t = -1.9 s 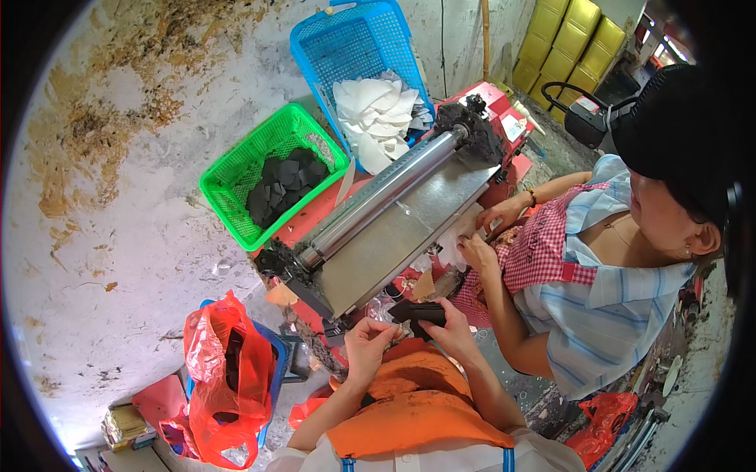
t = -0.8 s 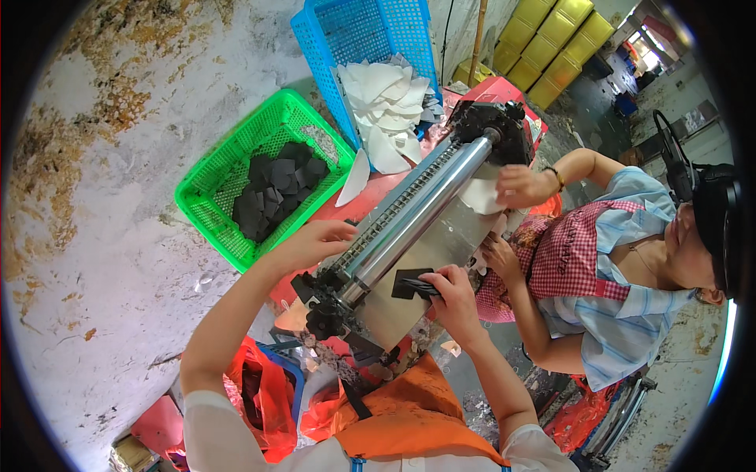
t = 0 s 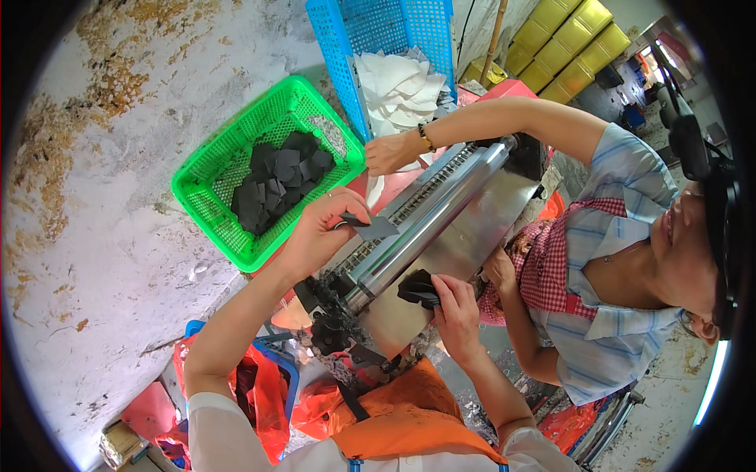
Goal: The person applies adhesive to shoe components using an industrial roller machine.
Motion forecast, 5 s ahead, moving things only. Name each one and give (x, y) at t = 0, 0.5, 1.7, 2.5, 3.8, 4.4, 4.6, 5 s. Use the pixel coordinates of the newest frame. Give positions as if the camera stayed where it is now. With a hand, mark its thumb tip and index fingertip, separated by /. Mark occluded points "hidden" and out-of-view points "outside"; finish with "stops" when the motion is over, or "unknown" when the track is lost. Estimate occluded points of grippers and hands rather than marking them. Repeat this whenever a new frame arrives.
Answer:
stack of black shoe pieces: (418, 289) (418, 283) (431, 309) (422, 296) (419, 282) (423, 280) (424, 293) (431, 302)
bunch of black shoe pieces: (372, 227) (371, 229) (383, 238) hidden hidden hidden hidden hidden
bunch of black shoe pieces: hidden hidden hidden hidden (379, 209) (384, 244) (370, 223) (379, 243)
left hand: (356, 238)/(366, 225) (369, 227)/(371, 221) (378, 235)/(387, 222) (381, 240)/(392, 226) (378, 203)/(379, 193) (378, 236)/(386, 219) (363, 216)/(366, 198) (378, 235)/(383, 219)
right hand: (441, 305)/(435, 277) (442, 296)/(433, 278) (440, 306)/(429, 288) (444, 300)/(435, 285) (437, 288)/(429, 274) (436, 298)/(435, 282) (443, 293)/(440, 278) (441, 300)/(433, 281)

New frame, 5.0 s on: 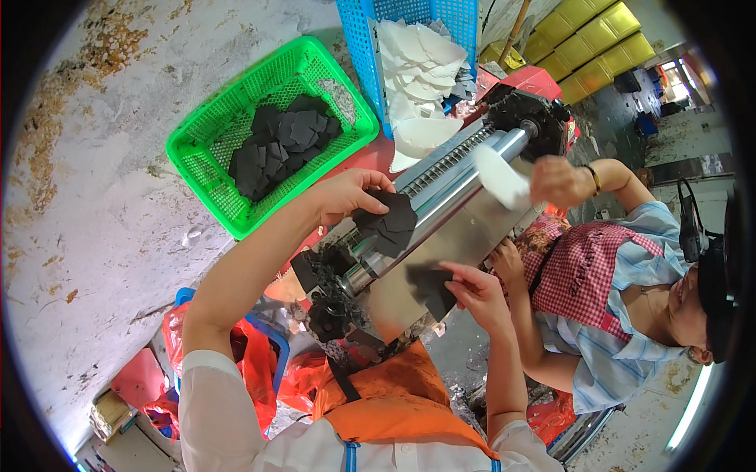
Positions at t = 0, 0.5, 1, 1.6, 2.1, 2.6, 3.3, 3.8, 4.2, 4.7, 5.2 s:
bunch of black shoe pieces: (386, 219) (372, 212) (393, 196) (385, 245) (384, 246) (406, 246) (370, 251) (282, 112) hidden hidden hidden
left hand: (386, 212)/(393, 195) (373, 204)/(380, 189) (369, 210)/(372, 151) (360, 253)/(344, 244) (352, 228)/(348, 206) (369, 247)/(357, 217) (345, 219)/(331, 211) (267, 115)/(260, 104) (257, 162)/(252, 158) (330, 344)/(328, 332) (345, 341)/(346, 328)
right hand: (445, 287)/(438, 265) (454, 267)/(456, 257) (428, 229)/(449, 203) (430, 270)/(440, 267) (414, 271)/(435, 275) (436, 264)/(453, 267) (400, 292)/(411, 302) (473, 281)/(482, 280) (453, 343)/(452, 347) (376, 344)/(361, 328) (376, 347)/(370, 339)

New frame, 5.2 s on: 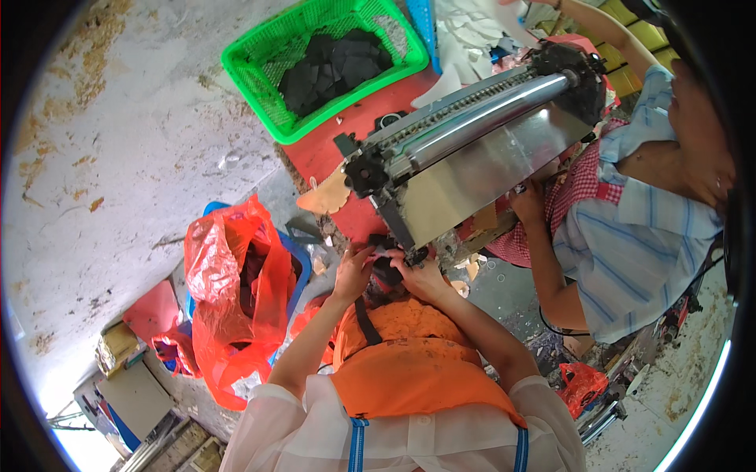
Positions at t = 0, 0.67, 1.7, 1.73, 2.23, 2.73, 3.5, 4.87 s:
stack of black shoe pieces: (384, 262) (440, 279) (451, 186) (451, 185) (481, 162) (468, 197) (471, 184) (495, 190)
bunch of black shoe pieces: hidden hidden hidden hidden hidden (437, 130) (435, 98) (442, 104)
left hand: (370, 263)/(372, 249) (448, 298)/(462, 256) (406, 122)/(397, 116) (403, 114)/(395, 109) (435, 134)/(441, 131) (433, 133)/(438, 129) (433, 92)/(439, 86) (431, 102)/(442, 91)
right hand: (401, 271)/(395, 261) (435, 297)/(427, 261) (468, 202)/(465, 175) (468, 203)/(465, 175) (477, 184)/(483, 156) (474, 208)/(476, 180) (477, 191)/(478, 166) (471, 192)/(475, 167)

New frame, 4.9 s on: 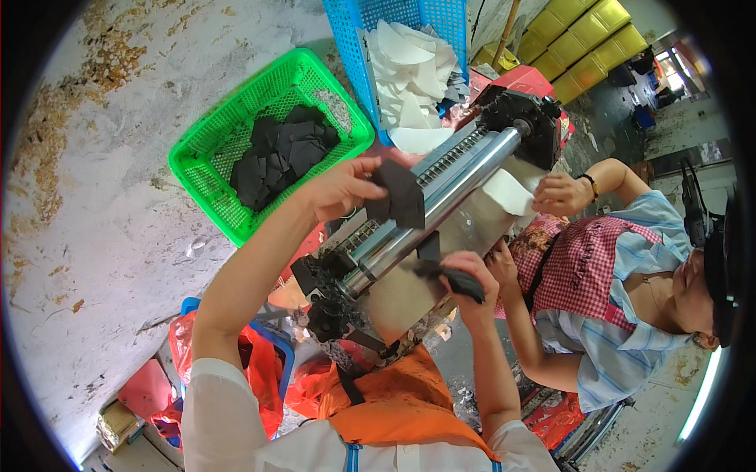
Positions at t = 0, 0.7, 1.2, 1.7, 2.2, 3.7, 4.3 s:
stack of black shoe pieces: (458, 281) (463, 283) (446, 292) (437, 295) (450, 282) (442, 294) (431, 267)
bunch of black shoe pieces: (396, 195) (392, 182) (391, 213) (324, 134) hidden hidden hidden
bunch of black shoe pieces: hidden hidden hidden hidden hidden (389, 221) (396, 183)
left hand: (384, 197)/(395, 178) (385, 188)/(392, 169) (381, 206)/(391, 190) (336, 151)/(330, 129) (394, 225)/(407, 209) (388, 217)/(397, 195) (388, 190)/(395, 173)
right hand: (434, 285)/(435, 263) (438, 283)/(443, 262) (441, 305)/(445, 281) (439, 304)/(433, 273) (436, 295)/(438, 264) (442, 292)/(435, 271) (440, 274)/(443, 257)

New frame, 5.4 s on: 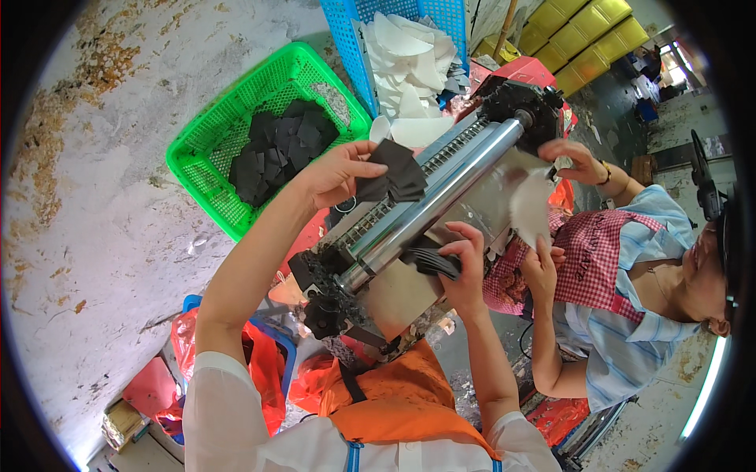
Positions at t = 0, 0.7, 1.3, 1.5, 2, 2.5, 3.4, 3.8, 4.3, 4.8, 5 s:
stack of black shoe pieces: (431, 260) (432, 278) (434, 281) (422, 272) (422, 264) (420, 252) (419, 285) (415, 281) (414, 272) (423, 272) (415, 257)
bunch of black shoe pieces: hidden hidden (383, 212) (376, 182) (386, 178) (395, 186) hidden hidden hidden hidden hidden
bunch of black shoe pieces: hidden hidden hidden hidden hidden hidden hidden hidden hidden (365, 192) (373, 214)
left hand: (383, 179)/(389, 162) (371, 178)/(375, 162) (390, 213)/(400, 198) (381, 181)/(383, 172) (389, 184)/(390, 173) (384, 188)/(388, 171) (347, 172)/(334, 143) (318, 166)/(316, 155) (321, 188)/(321, 167) (366, 185)/(369, 177) (374, 200)/(375, 197)
right hand: (435, 267)/(446, 252) (443, 284)/(445, 269) (439, 284)/(437, 266) (443, 274)/(440, 260) (446, 264)/(443, 251) (437, 264)/(433, 246) (435, 288)/(432, 270) (431, 285)/(430, 268) (429, 275)/(424, 260) (443, 277)/(437, 261) (432, 269)/(425, 256)

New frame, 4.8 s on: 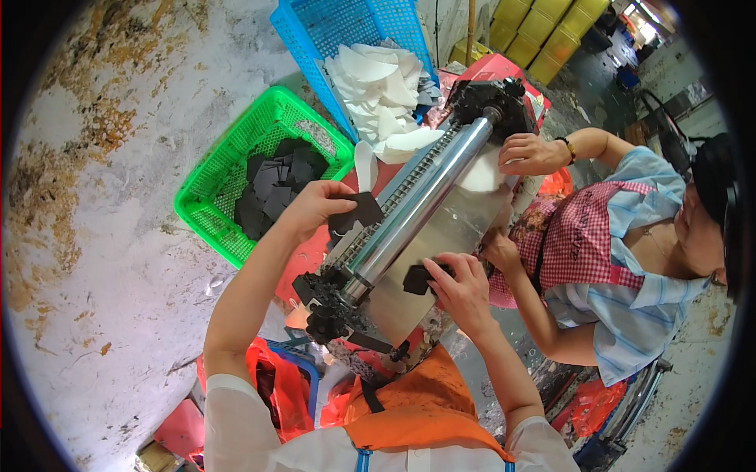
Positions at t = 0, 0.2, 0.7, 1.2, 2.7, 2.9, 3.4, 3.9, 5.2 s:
stack of black shoe pieces: (421, 278) (411, 266) (412, 261) hidden hidden hidden hidden hidden hidden
bunch of black shoe pieces: (356, 214) (365, 232) (385, 228) (374, 227) hidden hidden hidden hidden hidden
stack of black shoe pieces: hidden hidden hidden hidden (418, 272) (418, 271) (418, 280) (422, 272) (417, 255)
bunch of black shoe pieces: hidden hidden hidden hidden hidden hidden (378, 219) (357, 195) (388, 222)
left hand: (355, 207)/(358, 199) (364, 220)/(366, 216) (374, 224)/(381, 211) (367, 227)/(372, 212) (306, 300)/(301, 290) (327, 247)/(330, 228) (357, 229)/(361, 220) (352, 205)/(359, 195) (378, 222)/(393, 204)
right hand: (441, 281)/(431, 265) (429, 274)/(419, 263) (427, 265)/(439, 242) (436, 292)/(433, 284) (437, 276)/(429, 256) (434, 276)/(424, 262) (444, 289)/(431, 269) (442, 282)/(433, 263) (434, 274)/(427, 252)

